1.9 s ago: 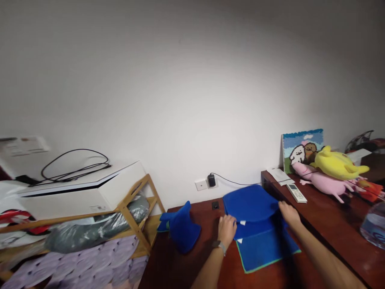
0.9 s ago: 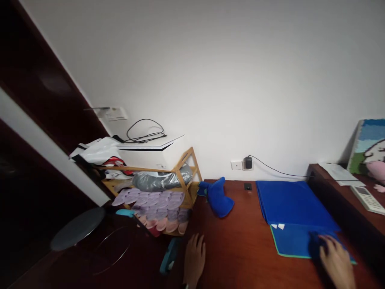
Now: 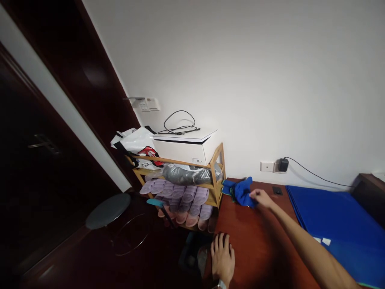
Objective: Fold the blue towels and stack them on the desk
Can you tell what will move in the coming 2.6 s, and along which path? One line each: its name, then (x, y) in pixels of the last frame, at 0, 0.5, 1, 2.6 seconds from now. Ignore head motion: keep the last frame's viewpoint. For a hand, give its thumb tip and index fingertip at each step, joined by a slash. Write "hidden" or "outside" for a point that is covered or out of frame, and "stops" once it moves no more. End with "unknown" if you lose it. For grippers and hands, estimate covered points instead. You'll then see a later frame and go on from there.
long blue towel: (244, 193) (249, 185) (260, 227) hidden
right hand: (249, 193)/(252, 197) (246, 163)/(248, 165) (288, 176)/(291, 183) unknown

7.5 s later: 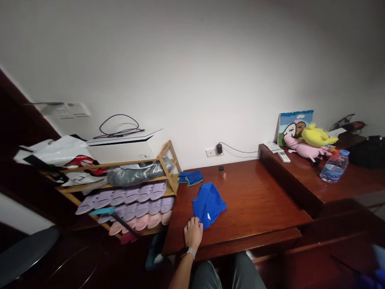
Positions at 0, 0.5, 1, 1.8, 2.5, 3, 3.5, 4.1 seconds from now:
long blue towel: (209, 204) (209, 204) (209, 204) (212, 209) (226, 215) (222, 217) (229, 217) (228, 216)
left hand: (197, 222)/(199, 221) (194, 227)/(198, 223) (193, 228)/(198, 223) (193, 226)/(198, 222) (177, 228)/(175, 220) unknown

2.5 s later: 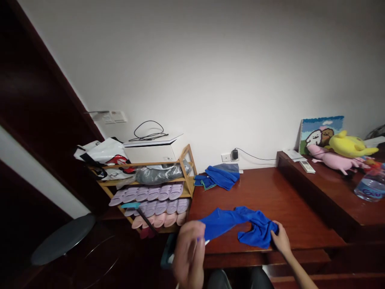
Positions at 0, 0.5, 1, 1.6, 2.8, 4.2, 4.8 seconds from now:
long blue towel: (242, 222) (239, 224) (245, 225) (245, 223) (260, 233) (245, 223) (245, 223)

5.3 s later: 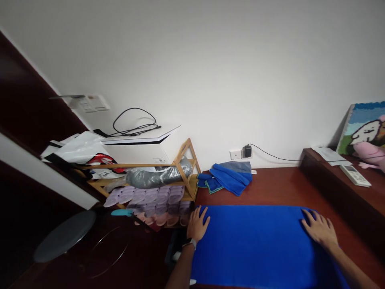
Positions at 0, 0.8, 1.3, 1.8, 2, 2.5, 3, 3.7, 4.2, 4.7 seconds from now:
left hand: (207, 216)/(206, 207) (208, 216)/(207, 205) (207, 214)/(205, 204) (207, 215)/(205, 204) (207, 215)/(205, 204) (207, 214)/(205, 204) (207, 213)/(205, 204) (208, 246)/(209, 231) (208, 246)/(209, 231) (203, 236)/(204, 227)
right hand: (303, 218)/(303, 210) (262, 214)/(262, 203) (302, 214)/(303, 204) (290, 209)/(292, 201) (234, 211)/(235, 200) (277, 214)/(278, 204) (298, 211)/(300, 203) (215, 244)/(216, 226) (313, 252)/(313, 236) unknown

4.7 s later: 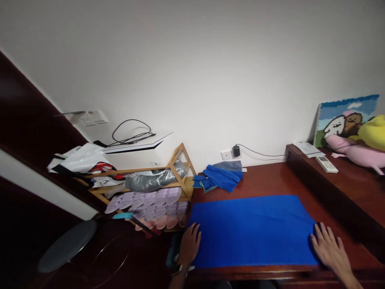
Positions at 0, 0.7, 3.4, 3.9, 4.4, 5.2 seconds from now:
long blue towel: (251, 231) (251, 231) (222, 233) (217, 232) (207, 240) (228, 246)
left hand: (199, 231)/(200, 223) (207, 213)/(206, 203) (200, 249)/(200, 253) (189, 270)/(192, 267) unknown

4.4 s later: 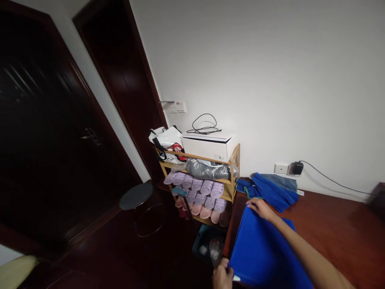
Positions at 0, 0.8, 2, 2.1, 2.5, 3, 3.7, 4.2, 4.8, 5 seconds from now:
long blue towel: (263, 249) (343, 265) (318, 269) (310, 262) stops
right hand: (246, 204)/(246, 207) outside (357, 226)/(347, 225) (339, 223)/(331, 220) (301, 284)/(302, 266) (311, 252)/(309, 238) (315, 243)/(314, 231) (316, 246)/(315, 234) (317, 245)/(317, 234) (317, 243)/(316, 232)

